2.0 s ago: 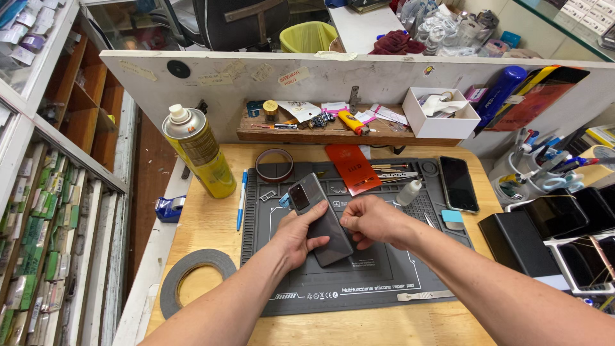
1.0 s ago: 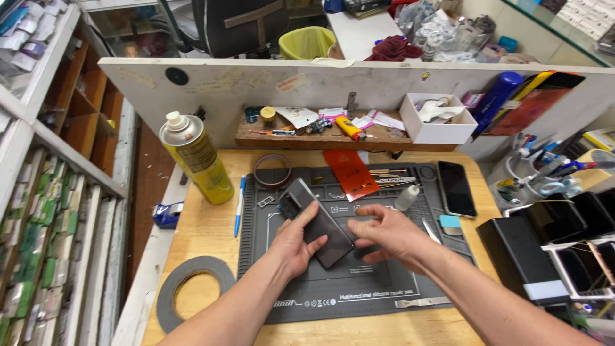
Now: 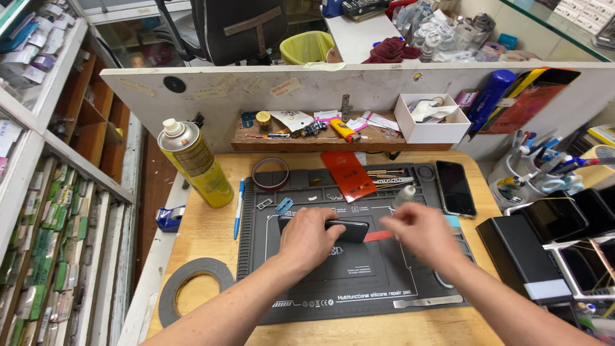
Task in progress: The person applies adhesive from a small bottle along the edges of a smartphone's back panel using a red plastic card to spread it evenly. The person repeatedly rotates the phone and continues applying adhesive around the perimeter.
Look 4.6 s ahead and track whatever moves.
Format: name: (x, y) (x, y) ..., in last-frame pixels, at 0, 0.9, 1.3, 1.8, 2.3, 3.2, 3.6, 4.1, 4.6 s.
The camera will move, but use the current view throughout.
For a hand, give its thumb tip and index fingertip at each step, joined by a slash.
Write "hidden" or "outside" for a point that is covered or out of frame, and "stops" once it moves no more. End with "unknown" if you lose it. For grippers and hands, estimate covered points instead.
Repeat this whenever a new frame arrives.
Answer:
dark gray smartphone: (324, 231) (318, 231) (317, 229) (316, 228) (316, 228) (314, 229) (321, 228) (310, 202) (310, 207)
small translucent adhesive bottle: (405, 196) (377, 211) (375, 216) (370, 215) (371, 216) (386, 196) stops
left hand: (343, 228)/(335, 217) (335, 224)/(329, 219) (334, 221)/(326, 214) (334, 220)/(326, 212) (334, 220)/(327, 213) (331, 222)/(324, 217) (335, 224)/(328, 217) (331, 219)/(323, 211) (330, 224)/(323, 214)
right hand: (384, 222)/(393, 222) (375, 226)/(371, 201) (373, 229)/(372, 207) (369, 228)/(368, 207) (369, 229)/(370, 208) (381, 205)/(390, 187) (348, 196)/(341, 185) (345, 216)/(347, 217) (340, 221)/(345, 217)

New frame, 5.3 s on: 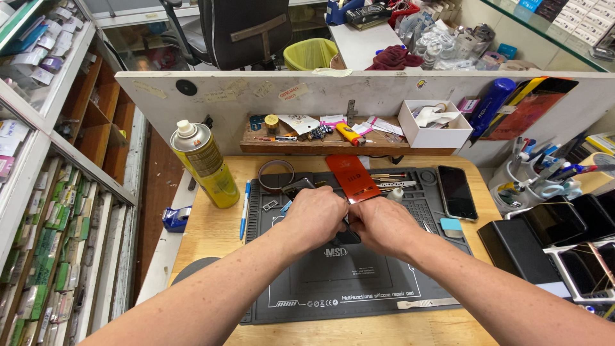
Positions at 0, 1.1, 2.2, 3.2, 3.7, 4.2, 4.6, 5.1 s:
dark gray smartphone: (320, 210) (325, 238) (328, 235) stops
narrow red plastic strip: (375, 239) (375, 239) (375, 239) (375, 239) (375, 239) (376, 235) (376, 239) (353, 213)
left hand: (340, 230)/(332, 222) (339, 237)/(331, 230) (336, 241)/(330, 229) (336, 243)/(330, 232) (339, 235)/(336, 225) (337, 225)/(339, 221) (338, 221)/(337, 220) (338, 217)/(336, 218)
right hand: (358, 228)/(356, 225) (348, 225)/(351, 220) (339, 224)/(343, 222) (335, 213)/(334, 189) (409, 220)/(412, 213) (379, 244)/(380, 232) (380, 244)/(383, 238) (364, 214)/(360, 206)

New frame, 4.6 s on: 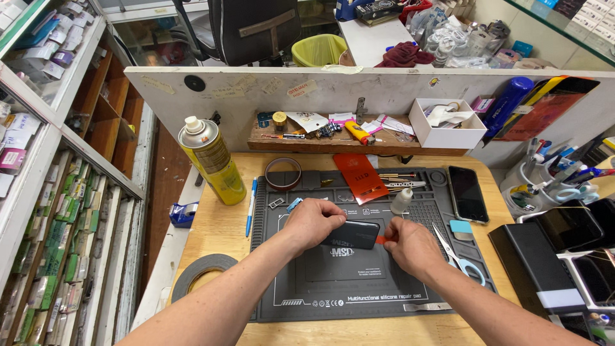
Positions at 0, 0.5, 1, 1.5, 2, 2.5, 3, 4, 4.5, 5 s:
narrow red plastic strip: (383, 239) (362, 213) (347, 220) (346, 219) (345, 217) (342, 218) (345, 219) (337, 218) (334, 217) hidden
left hand: (344, 220)/(343, 218) (344, 216)/(341, 217) (343, 215)/(342, 218) (344, 212)/(344, 215) (343, 212)/(340, 217) (341, 213)/(339, 220) (327, 199)/(330, 202) (349, 228)/(345, 219) stops
right hand: (386, 244)/(388, 238) (370, 213)/(367, 206) (357, 217)/(355, 213) (355, 220)/(353, 215) (351, 219)/(356, 218) (347, 221)/(354, 221) (349, 220)/(352, 219) (350, 220)/(353, 216) (351, 223)/(350, 217) (349, 222)/(348, 218)

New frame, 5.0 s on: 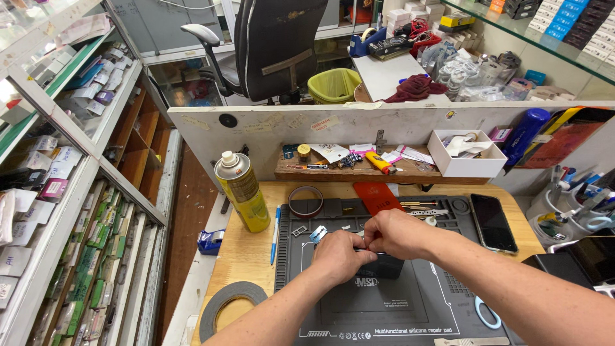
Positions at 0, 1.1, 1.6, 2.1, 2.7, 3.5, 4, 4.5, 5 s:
small translucent adhesive bottle: (430, 222) (430, 222) (427, 227) (425, 246) (404, 251) (404, 253) (459, 226) (428, 234) (426, 236)
narrow red plastic strip: hidden (382, 235) (381, 233) (382, 231) (382, 230) (382, 231) (380, 232) (374, 224) (379, 259)
left hand: (374, 259)/(367, 251) (373, 258)/(365, 249) (373, 256)/(363, 249) (369, 258)/(365, 245) (369, 257)/(366, 244) (370, 259)/(366, 245) (367, 259)/(363, 247) (335, 261)/(343, 241) (333, 259)/(344, 248)
right hand: (373, 251)/(371, 247) (460, 215)/(461, 207) (418, 237)/(430, 213) (414, 261)/(421, 233) (398, 265)/(398, 240) (397, 266)/(399, 243) (444, 227)/(455, 222) (411, 237)/(427, 212) (372, 271)/(372, 252)

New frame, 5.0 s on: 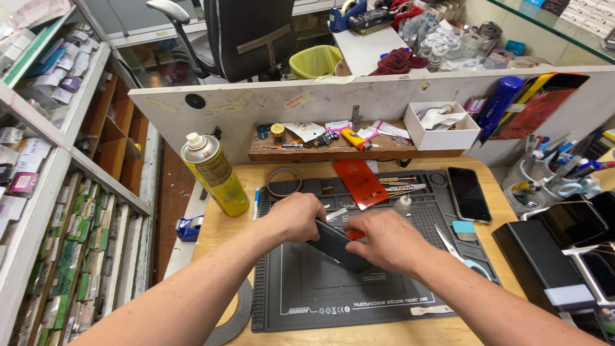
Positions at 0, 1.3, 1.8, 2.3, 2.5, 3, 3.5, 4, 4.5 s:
dark gray smartphone: (329, 240) (334, 217) (333, 217) (334, 218) (333, 218) (334, 218) (332, 213) (338, 231) (329, 238)
narrow red plastic strip: (355, 234) hidden hidden hidden hidden hidden hidden hidden (377, 220)
left hand: (311, 237)/(321, 226) (334, 216)/(335, 221) (337, 218)/(332, 221) (336, 215)/(330, 220) (336, 215)/(328, 220) (335, 215)/(331, 220) (328, 211)/(325, 215) (334, 234)/(325, 235) (351, 236)/(344, 232)
right hand: (347, 246)/(348, 227) (353, 226)/(350, 230) (348, 225)/(354, 233) (344, 237)/(349, 246) (343, 242)/(348, 251) (340, 248)/(345, 258) (345, 238)/(347, 246) (373, 234)/(370, 226) (377, 230)/(374, 226)

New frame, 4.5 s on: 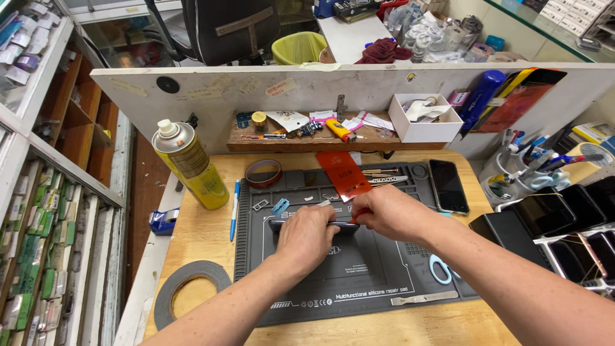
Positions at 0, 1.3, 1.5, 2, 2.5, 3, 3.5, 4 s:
small translucent adhesive bottle: (383, 199) (383, 199) (383, 199) (383, 199) (387, 196) (407, 193) (389, 217) (388, 218)
narrow red plastic strip: (361, 213) (365, 217) (367, 219) (374, 213) (368, 210) (365, 205) stops
left hand: (335, 230)/(328, 225) (350, 231)/(344, 222) (350, 230)/(343, 220) (350, 229)/(342, 222) (349, 228)/(342, 220) (348, 223)/(340, 219) stops
right hand: (362, 223)/(358, 220) (356, 220)/(358, 223) (358, 222)/(358, 226) (369, 224)/(370, 204) (378, 207)/(384, 188) (394, 205)/(400, 186) (376, 228)/(379, 208) (378, 226)/(380, 208)

